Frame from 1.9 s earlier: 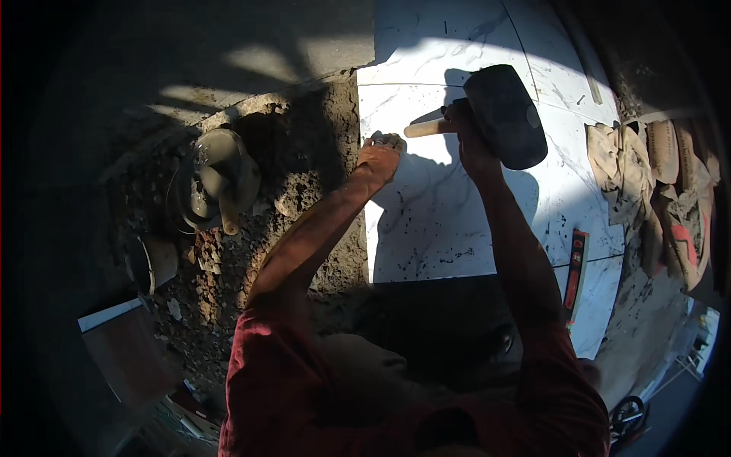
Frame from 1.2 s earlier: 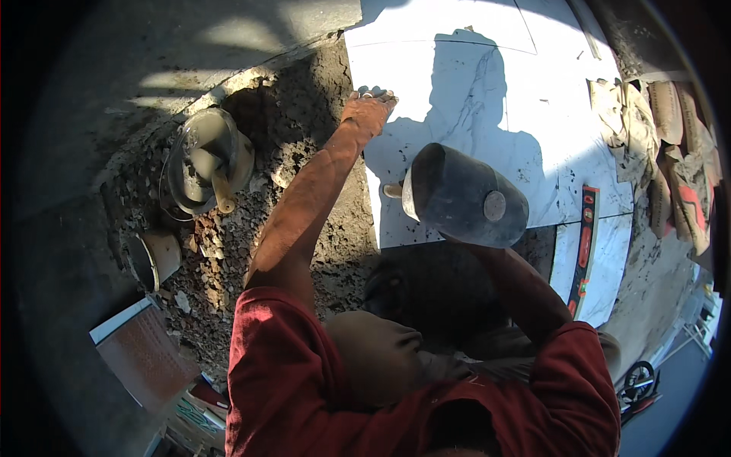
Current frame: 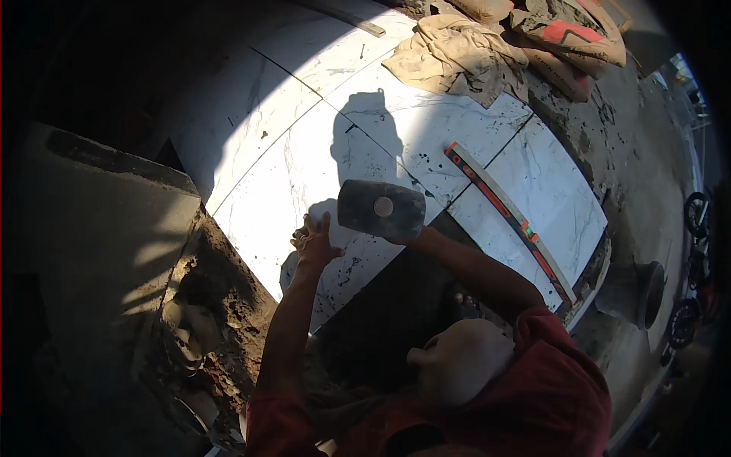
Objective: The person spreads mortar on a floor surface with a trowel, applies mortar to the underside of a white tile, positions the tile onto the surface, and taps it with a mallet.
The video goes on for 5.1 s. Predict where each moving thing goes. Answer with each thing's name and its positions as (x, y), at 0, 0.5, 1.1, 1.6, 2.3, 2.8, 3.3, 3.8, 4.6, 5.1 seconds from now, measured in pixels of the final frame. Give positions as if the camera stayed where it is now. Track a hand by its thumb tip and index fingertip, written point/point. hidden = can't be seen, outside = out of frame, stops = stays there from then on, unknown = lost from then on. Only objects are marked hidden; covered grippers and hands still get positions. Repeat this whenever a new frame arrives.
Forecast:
rubber mallet with wooden handle: (382, 210) (405, 159) (433, 153) (426, 180) (426, 189) (413, 185) (375, 126) (331, 101) (406, 153) (388, 185)
right hand: (366, 224)/(356, 200) (376, 174)/(375, 157) (398, 172)/(401, 149) (430, 173)/(408, 166) (380, 201)/(380, 191) (379, 206)/(376, 183) (358, 152)/(352, 135) (315, 121)/(315, 117) (415, 145)/(384, 147) (368, 203)/(358, 192)

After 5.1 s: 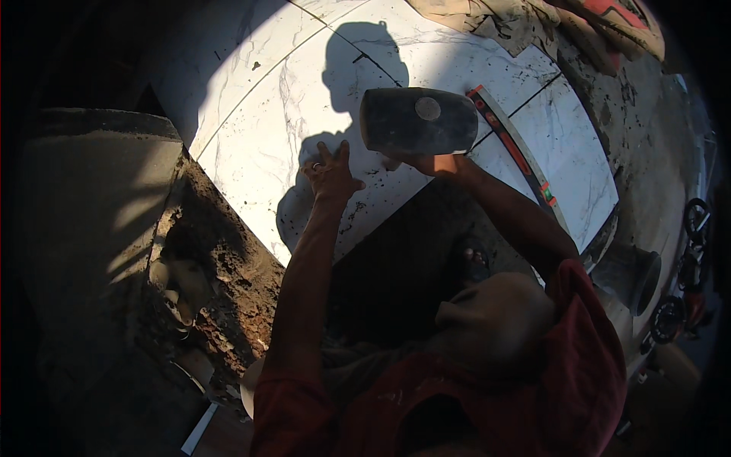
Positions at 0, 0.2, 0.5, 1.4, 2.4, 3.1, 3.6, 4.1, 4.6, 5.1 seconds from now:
rubber mallet with wooden handle: (418, 122) (418, 149) (368, 189) (330, 263) (392, 163) (405, 61) (427, 77) (462, 115) (448, 129) (387, 189)
left hand: (360, 185)/(344, 142) (361, 188)/(346, 145) (336, 179)/(338, 148) (313, 171)/(322, 146) (319, 169)/(328, 143) (324, 171)/(330, 144) (325, 171)/(332, 147) (325, 172)/(328, 147) (320, 172)/(326, 144) (316, 169)/(324, 146)
right hand: (393, 141)/(380, 128) (388, 161)/(378, 146) (394, 247)/(392, 229) (434, 339)/(437, 326) (436, 326)/(443, 302) (377, 88)/(378, 70) (383, 87)/(386, 88) (419, 120)/(418, 114) (395, 156)/(391, 142) (409, 269)/(415, 261)

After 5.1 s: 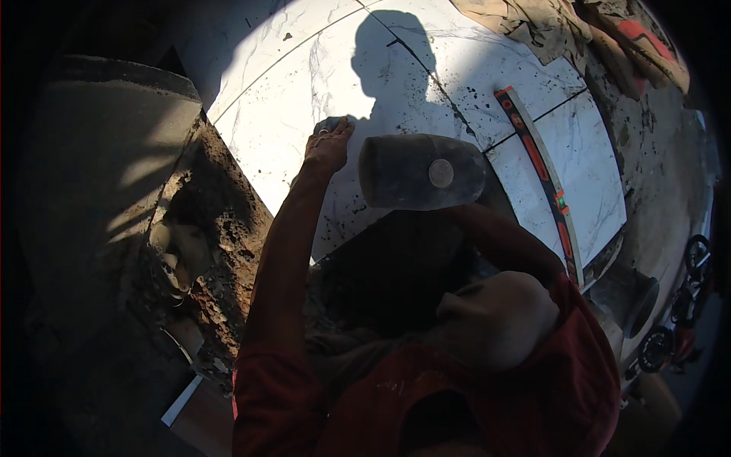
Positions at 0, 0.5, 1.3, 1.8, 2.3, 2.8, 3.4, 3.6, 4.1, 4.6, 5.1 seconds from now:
rubber mallet with wooden handle: (420, 173) (428, 201) (504, 111) (427, 72) (423, 105) (420, 88) (394, 70) (391, 56) (376, 49) (362, 54) (361, 44)
left hand: (340, 147)/(351, 125) (355, 153)/(360, 123) (351, 155)/(352, 119) (345, 163)/(344, 123) (356, 169)/(352, 127) (377, 159)/(371, 117) (358, 151)/(358, 123) (358, 162)/(355, 126) (356, 169)/(350, 125) (350, 174)/(347, 132) (347, 173)/(343, 131)
right hand: (433, 256)/(438, 249) (487, 330)/(498, 311) (449, 111)/(447, 98) (413, 111)/(418, 104) (432, 158)/(440, 153) (447, 141)/(460, 144) (425, 115)/(432, 126) (414, 118)/(423, 124) (409, 119)/(421, 120) (405, 121)/(417, 120) (402, 107)/(410, 116)

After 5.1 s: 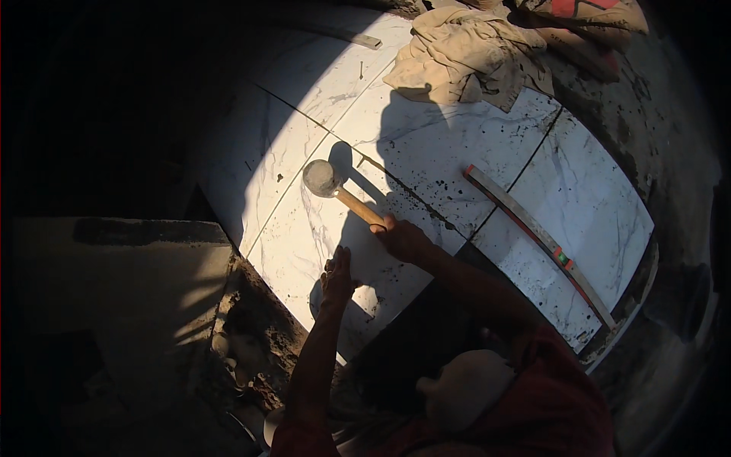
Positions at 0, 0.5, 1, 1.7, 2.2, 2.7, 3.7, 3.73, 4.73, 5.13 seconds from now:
rubber mallet with wooden handle: (326, 182) (344, 175) (326, 175) (318, 166) (326, 185) (369, 224) (405, 260) (408, 255) (396, 220) (366, 196)
left hand: (359, 285)/(345, 250) (359, 280)/(346, 247) (356, 282)/(344, 249) (359, 283)/(344, 248) (358, 284)/(345, 250) (358, 283)/(345, 248) (377, 281)/(357, 241) (377, 281)/(357, 241) (381, 279)/(360, 237) (381, 278)/(352, 239)
right hand: (375, 228)/(389, 229) (376, 222)/(389, 223) (360, 223)/(372, 223) (363, 224)/(377, 223) (379, 240)/(393, 237) (422, 279)/(434, 273) (447, 305)/(459, 299) (448, 305)/(461, 299) (436, 283)/(446, 284) (406, 244)/(422, 250)

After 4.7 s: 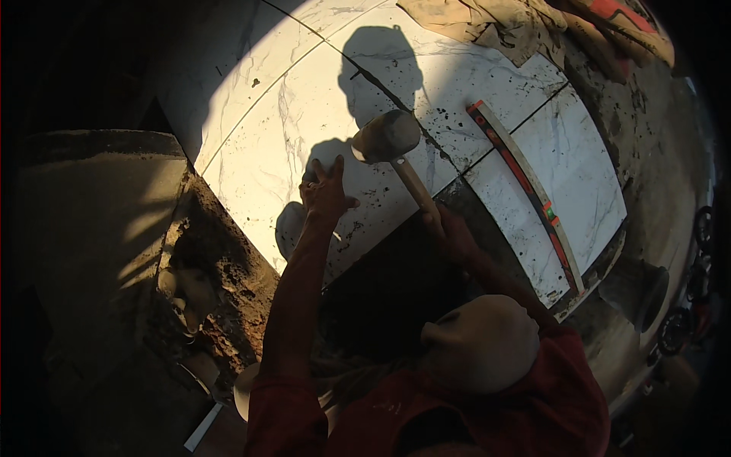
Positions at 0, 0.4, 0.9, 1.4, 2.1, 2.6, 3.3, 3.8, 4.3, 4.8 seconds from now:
rubber mallet with wooden handle: (388, 141) (359, 109) (379, 171) (343, 211) (332, 204) (331, 209) (323, 226) (325, 222) (323, 211) (335, 201)
left hand: (356, 206)/(338, 157) (357, 204)/(329, 158) (328, 206)/(326, 163) (318, 192)/(320, 157) (272, 244)/(264, 217) (277, 243)/(276, 219) (258, 238)/(252, 221) (263, 236)/(256, 219) (268, 241)/(263, 219) (275, 238)/(268, 213)
right hand: (426, 214)/(432, 219) (398, 167)/(410, 178) (420, 230)/(427, 230) (408, 247)/(419, 238) (393, 240)/(408, 231) (392, 242)/(407, 232) (384, 249)/(396, 238) (384, 247)/(395, 236) (387, 243)/(396, 232) (397, 239)/(409, 229)

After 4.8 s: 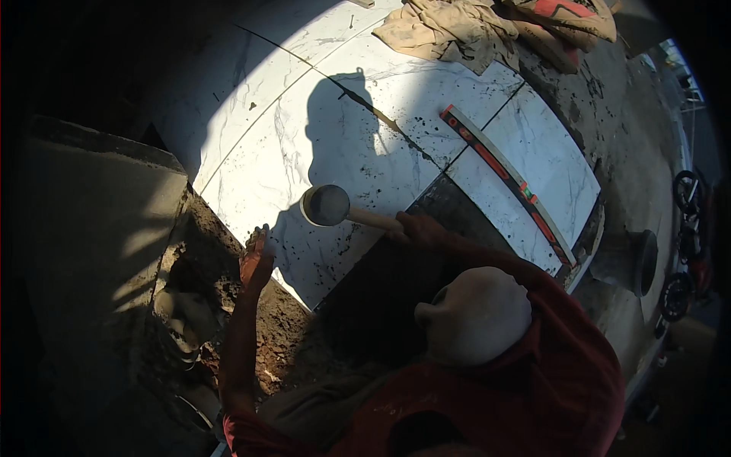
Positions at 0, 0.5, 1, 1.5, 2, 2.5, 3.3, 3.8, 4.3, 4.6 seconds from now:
rubber mallet with wooden handle: (331, 207) (325, 222) (314, 256) (322, 236) (327, 207) (329, 168) (318, 110) (317, 94) (312, 108) (326, 139)
left hand: (274, 252)/(265, 230) (272, 254)/(270, 229) (273, 251)/(268, 227) (272, 246)/(265, 224) (274, 248)/(272, 224) (304, 225)/(290, 194) (340, 212)/(310, 178) stops
right hand: (393, 236)/(402, 226) (389, 245)/(395, 237) (383, 262)/(389, 258) (391, 253)/(400, 242) (395, 237)/(406, 229) (391, 209)/(403, 204) (364, 147)/(376, 147) (362, 136)/(373, 139) (366, 153)/(379, 152) (390, 186)/(402, 180)

